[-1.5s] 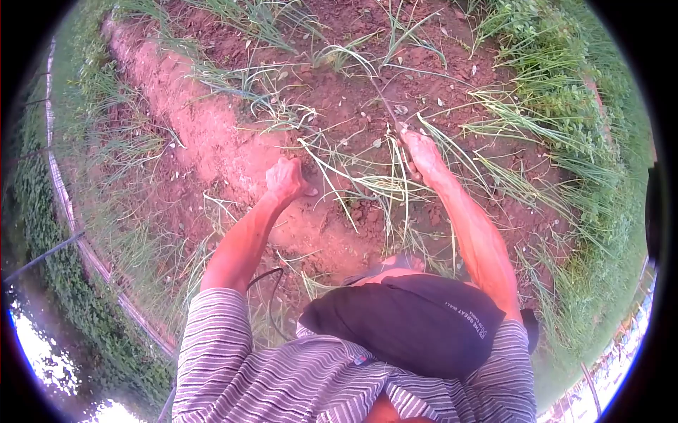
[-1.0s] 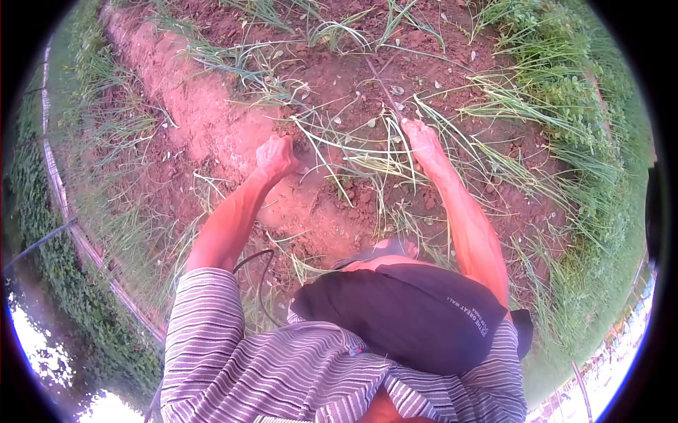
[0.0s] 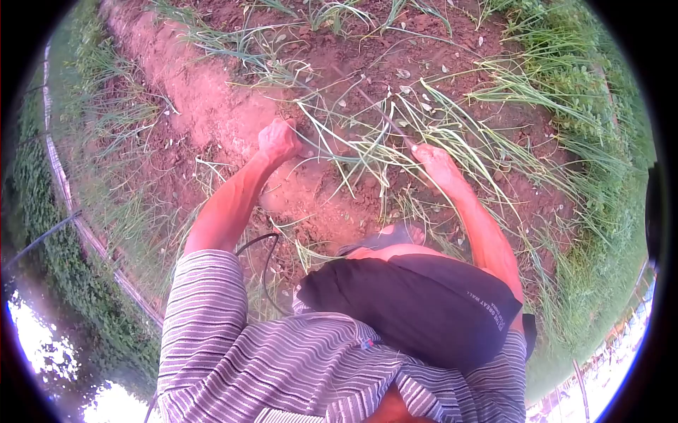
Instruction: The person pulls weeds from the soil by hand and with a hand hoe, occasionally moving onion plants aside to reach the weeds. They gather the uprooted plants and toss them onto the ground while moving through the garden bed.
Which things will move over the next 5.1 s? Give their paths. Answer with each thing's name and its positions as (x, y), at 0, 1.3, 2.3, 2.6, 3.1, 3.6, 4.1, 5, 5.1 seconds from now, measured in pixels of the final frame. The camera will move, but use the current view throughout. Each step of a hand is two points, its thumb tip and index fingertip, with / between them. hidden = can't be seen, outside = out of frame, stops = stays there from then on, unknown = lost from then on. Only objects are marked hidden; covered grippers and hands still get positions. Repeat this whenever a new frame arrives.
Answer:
metal hand hoe: (379, 109) (430, 91) (624, 236) (597, 290) (556, 351) (582, 300) (570, 294) (564, 309) (562, 300)
left hand: (307, 151)/(291, 134) (306, 157)/(290, 140) (305, 152)/(299, 145) (483, 209)/(468, 198) (529, 286)/(516, 269) (517, 305)/(514, 282) (528, 341)/(530, 330) (560, 313)/(553, 310) (561, 299)/(554, 296)
right hand: (416, 150)/(415, 160) (472, 176)/(478, 172) (583, 280)/(576, 287) (562, 310)/(560, 305) (529, 349)/(527, 349) (547, 317)/(547, 316) (534, 321)/(533, 317) (525, 365)/(522, 355) (517, 370)/(513, 360)

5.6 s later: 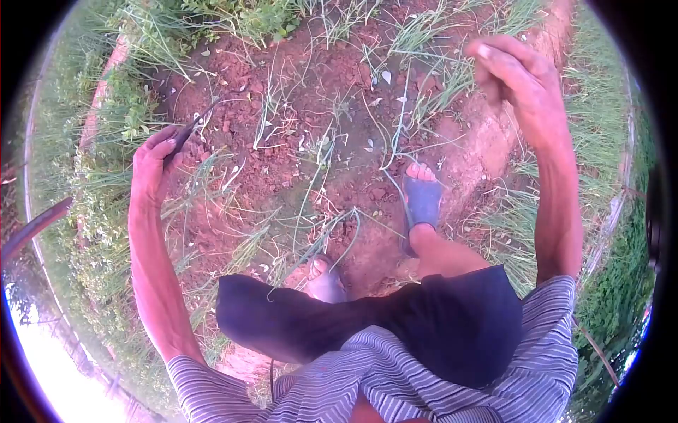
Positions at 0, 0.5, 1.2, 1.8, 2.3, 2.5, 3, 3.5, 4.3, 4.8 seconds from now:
metal hand hoe: (201, 116) (221, 86) (232, 78) (232, 83) (233, 81) (237, 79) (237, 78) (232, 82) (228, 79) (226, 76)
left hand: (172, 140)/(176, 127) (191, 110)/(189, 106) (204, 94)/(201, 91) (207, 96)/(205, 91) (210, 96)/(207, 92) (215, 93)/(209, 91) (216, 89)/(209, 86) (217, 89)/(209, 87) (219, 83)/(211, 82) (214, 77)/(211, 81)
right hand: (476, 55)/(463, 59) (426, 70)/(426, 69) (425, 56)/(425, 56) (417, 97)/(418, 93) (408, 73)/(410, 70) (401, 70)/(404, 66) (381, 86)/(381, 82) (353, 103)/(351, 98) (327, 96)/(325, 90) (328, 73)/(329, 68)

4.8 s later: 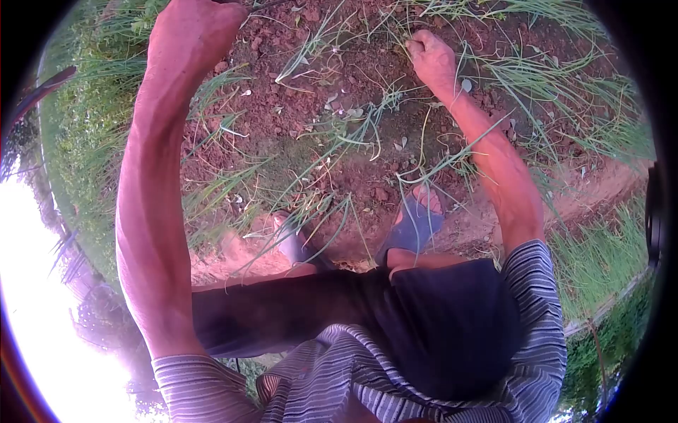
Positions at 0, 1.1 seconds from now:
right hand: (406, 45)/(410, 41) (385, 40)/(385, 38)

